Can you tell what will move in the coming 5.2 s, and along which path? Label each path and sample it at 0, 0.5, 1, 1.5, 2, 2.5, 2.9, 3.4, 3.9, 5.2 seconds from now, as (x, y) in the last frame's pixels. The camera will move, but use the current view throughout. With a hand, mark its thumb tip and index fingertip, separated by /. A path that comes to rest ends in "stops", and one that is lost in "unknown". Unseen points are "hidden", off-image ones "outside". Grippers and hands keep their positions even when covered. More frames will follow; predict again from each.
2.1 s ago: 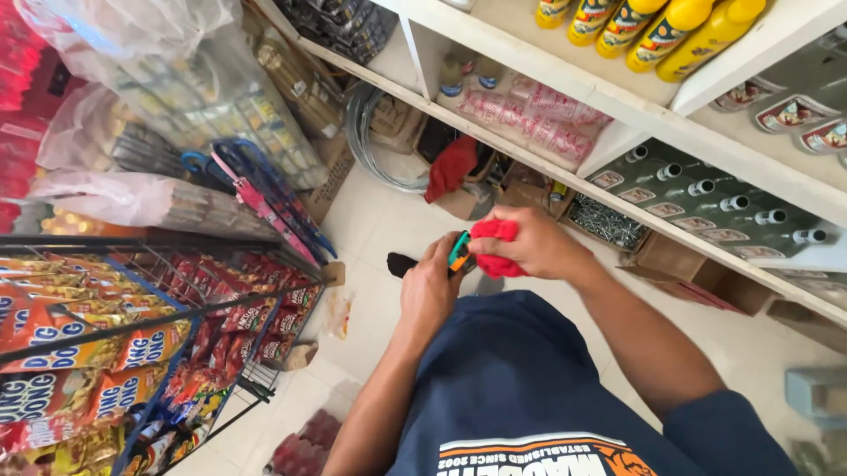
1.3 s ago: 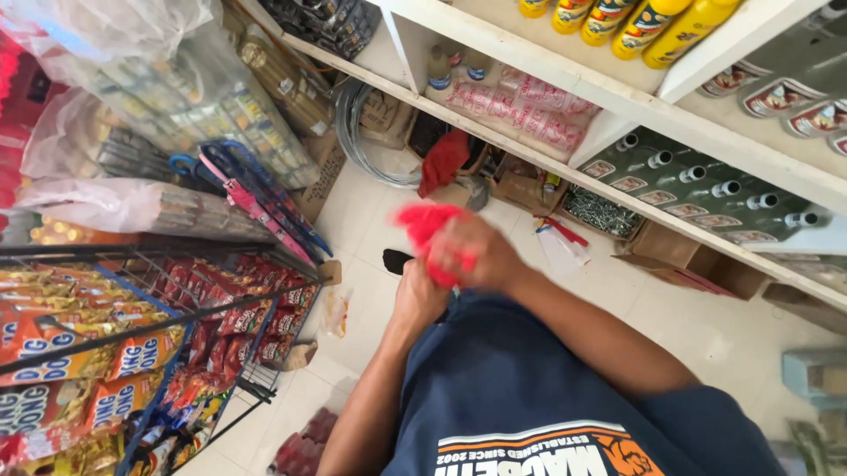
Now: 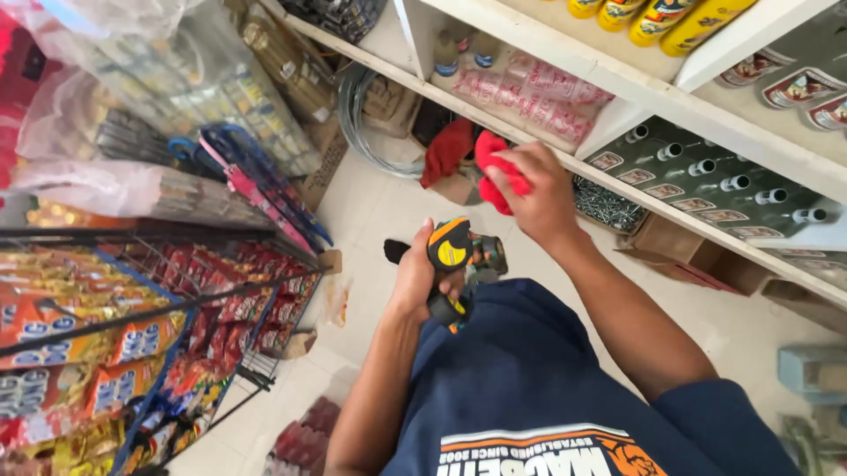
red cloth: (496, 172) (472, 212) (541, 186) (480, 222) (457, 188) (493, 209) (487, 225) (497, 183) (476, 216) (525, 186)
bunch of tape measures: (453, 267) (444, 271) (448, 272) (447, 262) (452, 269) (477, 269) (469, 264) (465, 255) (466, 276) (457, 234)
left hand: (422, 209)/(472, 243) (416, 208)/(449, 252) (404, 212)/(470, 247) (410, 217)/(464, 253) (423, 209)/(458, 244) (462, 229)/(485, 253) (446, 224)/(471, 225) (446, 224)/(451, 219) (457, 228)/(462, 220) (380, 201)/(386, 178)
right hand: (488, 173)/(494, 156) (487, 240)/(468, 216) (540, 183)/(549, 189) (487, 222)/(490, 213) (467, 216)/(467, 208) (491, 198)/(485, 184) (491, 225)/(495, 212) (503, 200)/(506, 178) (469, 227)/(476, 204) (545, 163)/(530, 170)

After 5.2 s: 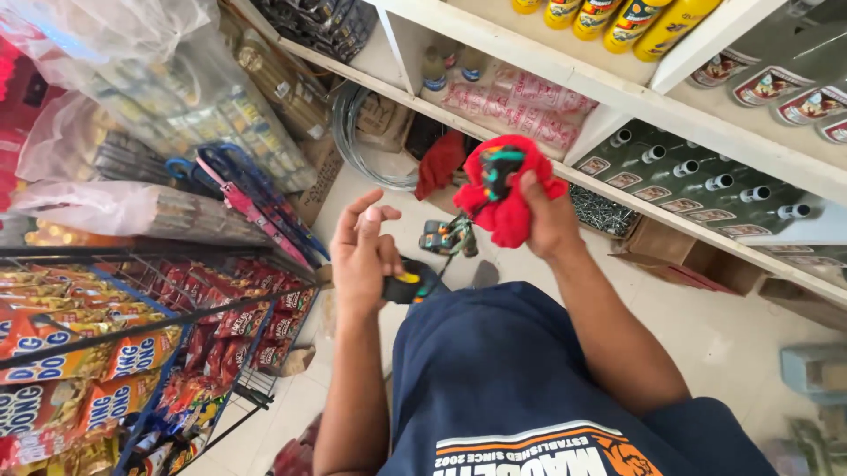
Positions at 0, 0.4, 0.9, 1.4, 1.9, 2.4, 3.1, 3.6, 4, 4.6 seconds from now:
red cloth: (507, 192) (481, 201) (489, 223) (489, 206) (487, 216) (474, 169) (443, 316) (431, 313) (426, 331) (462, 329)
bunch of tape measures: (443, 241) (453, 242) (470, 284) (466, 270) (476, 275) (436, 265) (419, 278) (420, 319) (426, 287) (413, 279)
left hand: (367, 212)/(372, 191) (474, 230)/(473, 218) (464, 238)/(476, 244) (489, 252)/(478, 239) (474, 260)/(481, 253) (455, 267)/(454, 230) (402, 272)/(432, 274) (370, 307)/(381, 302) (395, 290)/(403, 311) (403, 264)/(408, 269)
right hand: (524, 169)/(511, 177) (468, 230)/(481, 197) (480, 244)/(484, 205) (501, 252)/(491, 190) (512, 225)/(495, 208) (479, 143)/(482, 133) (433, 264)/(421, 284) (412, 301)/(426, 308) (396, 348)/(399, 330) (438, 374)/(431, 348)

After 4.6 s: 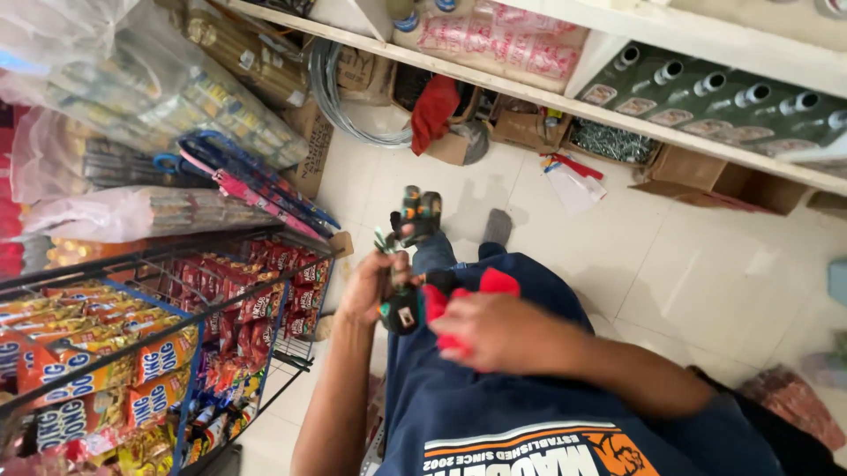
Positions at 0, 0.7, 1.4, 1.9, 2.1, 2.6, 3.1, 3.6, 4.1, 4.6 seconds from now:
red cloth: (466, 307) (452, 258) (412, 246) (438, 259) (442, 262) (462, 260) (477, 248) (473, 240) (464, 233) (440, 183)
bunch of tape measures: (408, 262) (359, 260) (366, 278) (397, 266) (397, 262) (412, 250) (424, 241) (423, 238) (420, 254) (449, 282)
left hand: (394, 247)/(401, 252) (309, 250)/(333, 233) (343, 282)/(375, 228) (401, 259)/(406, 230) (394, 255)/(398, 236) (404, 248)/(405, 239) (420, 255)/(409, 229) (434, 246)/(398, 240) (416, 236)/(418, 207) (457, 226)/(455, 219)
right hand: (445, 356)/(436, 329) (456, 262)/(448, 251) (411, 214)/(405, 217) (439, 228)/(425, 244) (439, 237)/(436, 246) (468, 243)/(458, 236) (482, 217)/(460, 209) (466, 220)/(442, 199) (454, 226)/(443, 198) (460, 233)/(455, 187)

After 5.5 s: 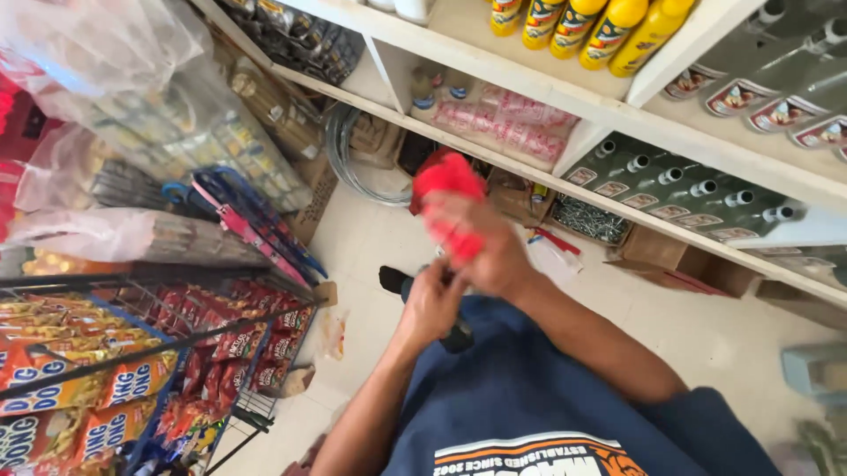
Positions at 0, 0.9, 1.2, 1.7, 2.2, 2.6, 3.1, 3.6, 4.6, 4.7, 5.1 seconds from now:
red cloth: (450, 205) (476, 221) (477, 208) (501, 214) (493, 231) (513, 207) (463, 226) (501, 213) (483, 215) (505, 203) (470, 227)
bunch of tape measures: (454, 317) (462, 311) (456, 292) (462, 281) (461, 289) (466, 291) (462, 293) (458, 269) (460, 275) (459, 271) (461, 284)
left hand: (473, 276)/(462, 277) (461, 250)/(471, 262) (451, 252)/(463, 253) (463, 261)/(467, 276) (459, 257)/(469, 277) (454, 253)/(475, 282) (452, 229)/(474, 261) (438, 235)/(459, 260) (451, 232)/(476, 266) (441, 229)/(471, 265) (439, 229)/(458, 259)
right hand: (429, 251)/(421, 221) (447, 273)/(449, 223) (479, 246)/(480, 237) (486, 213)/(499, 206) (484, 253)/(496, 234) (529, 211)/(526, 206) (457, 286)/(456, 260) (492, 244)/(493, 218) (468, 246)/(470, 212) (545, 184)/(512, 169) (465, 234)/(471, 222)

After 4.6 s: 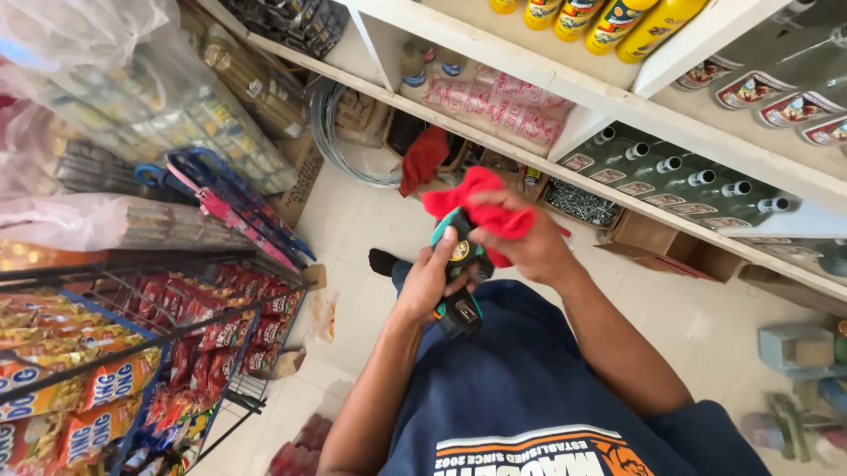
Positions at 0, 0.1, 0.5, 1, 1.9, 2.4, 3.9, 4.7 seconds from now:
red cloth: (483, 209) (512, 201) (469, 221) (489, 215) (482, 202) (505, 207) (463, 245) (452, 280)
bunch of tape measures: (458, 271) (456, 267) (460, 280) (438, 257) (461, 276) (459, 284) (451, 289) (441, 329)
left hand: (448, 226)/(474, 261) (439, 222)/(469, 260) (436, 223)/(456, 254) (404, 209)/(448, 235) (438, 220)/(474, 265) (425, 220)/(455, 283) (475, 281)/(455, 279) (458, 260)/(449, 270)
right hand: (468, 242)/(470, 206) (557, 181)/(521, 164) (465, 229)/(470, 216) (486, 220)/(491, 201) (470, 203)/(486, 182) (528, 200)/(516, 184) (462, 279)/(466, 241) (470, 257)/(464, 240)

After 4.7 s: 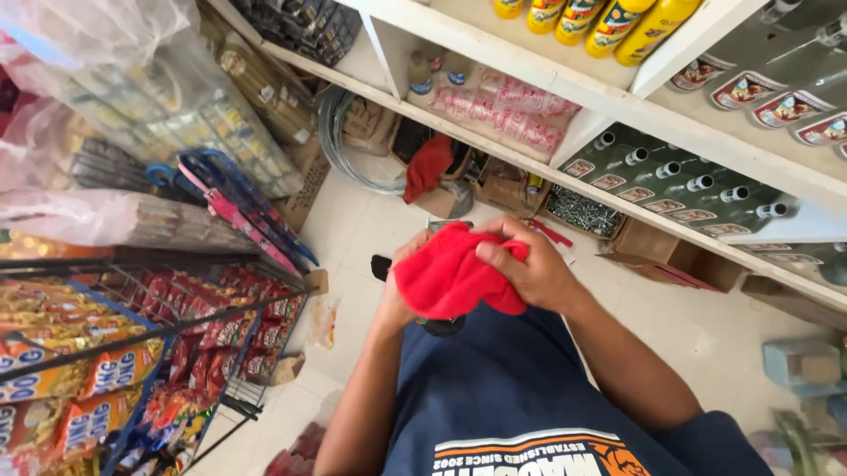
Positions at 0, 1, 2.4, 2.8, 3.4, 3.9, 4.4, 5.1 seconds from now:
red cloth: (454, 274) (489, 257) (496, 206) (514, 190) (473, 243) (549, 225) (453, 262) (556, 235)
bunch of tape measures: (442, 320) (436, 271) (465, 272) (460, 279) (447, 305) (441, 304) (452, 307) (379, 259)
left hand: (461, 252)/(452, 263) (474, 261)/(466, 284) (478, 273)/(459, 298) (462, 259)/(456, 289) (417, 214)/(456, 211) (448, 241)/(457, 246) (440, 248)/(441, 261) (348, 229)/(389, 212)
right hand: (473, 251)/(467, 235) (499, 218)/(495, 214) (510, 193)/(497, 183) (510, 190)/(487, 184) (477, 253)/(480, 244) (496, 239)/(488, 233) (446, 273)/(444, 243) (571, 221)/(554, 213)

